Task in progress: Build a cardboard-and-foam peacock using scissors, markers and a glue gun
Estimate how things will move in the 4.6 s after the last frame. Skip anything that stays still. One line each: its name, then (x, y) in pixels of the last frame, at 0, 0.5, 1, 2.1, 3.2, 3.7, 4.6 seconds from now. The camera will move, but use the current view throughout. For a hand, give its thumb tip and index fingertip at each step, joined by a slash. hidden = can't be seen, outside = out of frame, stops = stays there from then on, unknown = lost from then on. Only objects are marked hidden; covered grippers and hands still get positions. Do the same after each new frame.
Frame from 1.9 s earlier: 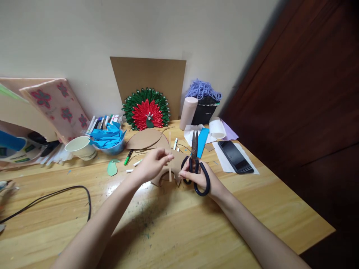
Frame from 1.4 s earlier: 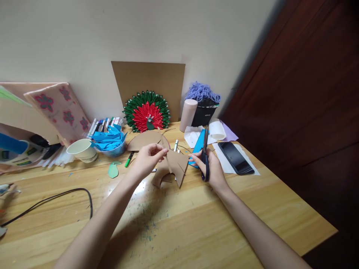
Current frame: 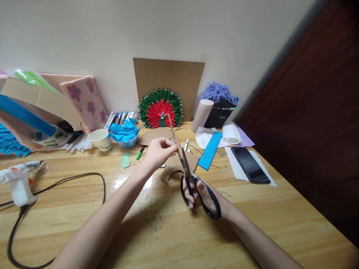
right hand: (199, 182)/(185, 190) (198, 183)/(186, 190) (198, 184)/(186, 190) (190, 186)/(184, 188) (196, 185)/(186, 188) (186, 186)/(186, 188) (186, 185)/(185, 188)

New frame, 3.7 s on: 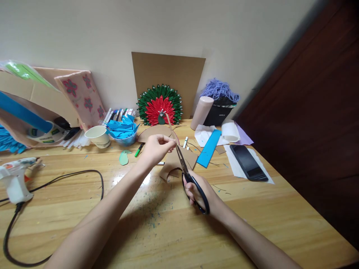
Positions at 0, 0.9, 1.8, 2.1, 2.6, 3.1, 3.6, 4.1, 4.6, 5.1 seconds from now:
black-handled scissors: (187, 176) (188, 176) (200, 165) (202, 165) (202, 163) (196, 167) (188, 177) stops
long narrow cardboard strip: (173, 134) (175, 136) (181, 143) (183, 143) (183, 143) (180, 138) (173, 134) (170, 132) stops
left hand: (177, 144)/(176, 146) (181, 143)/(179, 148) (187, 148)/(182, 150) (189, 150)/(185, 154) (190, 152)/(188, 155) (184, 148)/(182, 150) (176, 147)/(175, 149) (175, 145)/(173, 147) stops
right hand: (184, 183)/(185, 186) (184, 183)/(183, 185) (189, 164)/(190, 176) (190, 165)/(192, 176) (190, 165)/(191, 168) (203, 163)/(186, 176) (195, 180)/(185, 188) (189, 182)/(183, 186) (181, 184)/(184, 186) (187, 184)/(186, 187)

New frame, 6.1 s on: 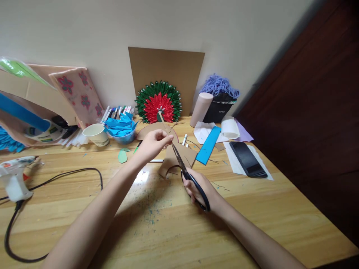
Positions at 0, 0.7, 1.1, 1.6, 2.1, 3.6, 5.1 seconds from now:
black-handled scissors: (185, 173) (185, 174) (186, 176) (186, 179) (186, 179) (213, 152) (192, 170)
long narrow cardboard strip: (166, 129) (168, 129) (169, 133) (167, 142) (168, 135) hidden hidden
short cardboard sliver: hidden hidden hidden hidden hidden (190, 157) (174, 146)
left hand: (176, 136)/(170, 143) (178, 136)/(172, 142) (178, 142)/(173, 147) (176, 154)/(171, 157) (172, 143)/(169, 148) (188, 155)/(184, 158) (178, 152)/(175, 155)
right hand: (182, 182)/(184, 183) (183, 182)/(183, 185) (197, 183)/(187, 189) (186, 192)/(189, 192) (191, 187)/(190, 192) (196, 157)/(203, 156) (197, 173)/(187, 180)

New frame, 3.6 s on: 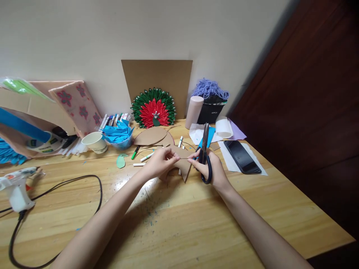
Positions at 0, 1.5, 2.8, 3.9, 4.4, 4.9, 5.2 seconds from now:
black-handled scissors: (204, 152) (185, 170) (186, 168) (177, 176) (175, 178) (183, 167) (172, 180)
short cardboard sliver: (183, 158) (167, 149) (126, 173) (124, 175) stops
short cardboard sliver: hidden hidden hidden (157, 185) (160, 187) (169, 172) (159, 163)
left hand: (180, 157)/(178, 160) (171, 154)/(169, 158) (128, 173)/(125, 177) (149, 189)/(151, 190) (158, 187)/(159, 183) (169, 169)/(167, 172) (160, 163)/(160, 167)
right hand: (188, 158)/(196, 156) (188, 172)/(182, 181) (195, 164)/(182, 178) (163, 185)/(169, 183) (160, 188)/(168, 184) (175, 168)/(174, 175) (180, 179)/(171, 195)

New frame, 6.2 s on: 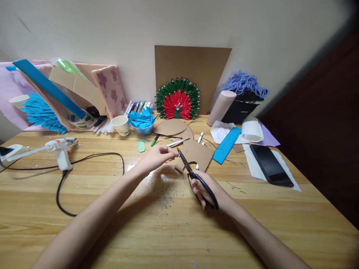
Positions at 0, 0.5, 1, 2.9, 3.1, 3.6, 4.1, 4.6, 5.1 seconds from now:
black-handled scissors: (192, 174) (199, 166) (199, 166) (246, 147) (228, 148) (231, 147) (230, 150) (228, 150) (231, 149)
long narrow cardboard strip: (185, 140) (185, 140) (185, 140) (185, 140) (185, 140) (183, 137) (203, 149) (209, 168) (206, 146)
short cardboard sliver: (178, 155) (148, 154) (145, 158) stops
left hand: (179, 154)/(176, 159) (149, 156)/(146, 157) (145, 156)/(142, 157) (187, 141)/(182, 144) (183, 150)/(179, 150) (182, 139)/(179, 141) (209, 149)/(205, 146) (213, 163)/(215, 166) (211, 151)/(209, 150)
right hand: (190, 180)/(189, 183) (209, 164)/(194, 177) (210, 164)/(195, 177) (250, 139)/(233, 150) (229, 140)/(220, 153) (232, 140)/(222, 153) (214, 151)/(216, 152) (213, 153)/(216, 154) (215, 152)/(219, 152)

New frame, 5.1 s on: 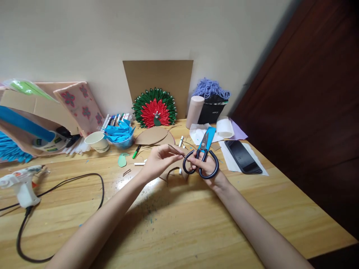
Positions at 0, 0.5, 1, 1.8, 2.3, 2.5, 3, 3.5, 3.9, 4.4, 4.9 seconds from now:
black-handled scissors: (202, 152) (199, 153) (200, 155) (192, 159) (177, 174) stops
long narrow cardboard strip: (181, 152) (179, 153) (181, 156) (171, 148) (160, 137) (160, 136) (159, 136) stops
left hand: (184, 158)/(183, 157) (184, 157)/(182, 156) (177, 157)/(184, 156) (174, 145)/(172, 148) (167, 139)/(164, 143) (167, 140)/(164, 143) (167, 141)/(164, 144) (164, 139)/(161, 142) stops
right hand: (189, 158)/(194, 156) (187, 159)/(191, 159) (183, 165)/(189, 164) (196, 155)/(183, 168) (187, 176)/(175, 185) (185, 177)/(175, 185) (182, 180)/(176, 183) (184, 181)/(176, 185) (183, 182)/(176, 186) (180, 185)/(176, 185) (171, 182)/(177, 184)

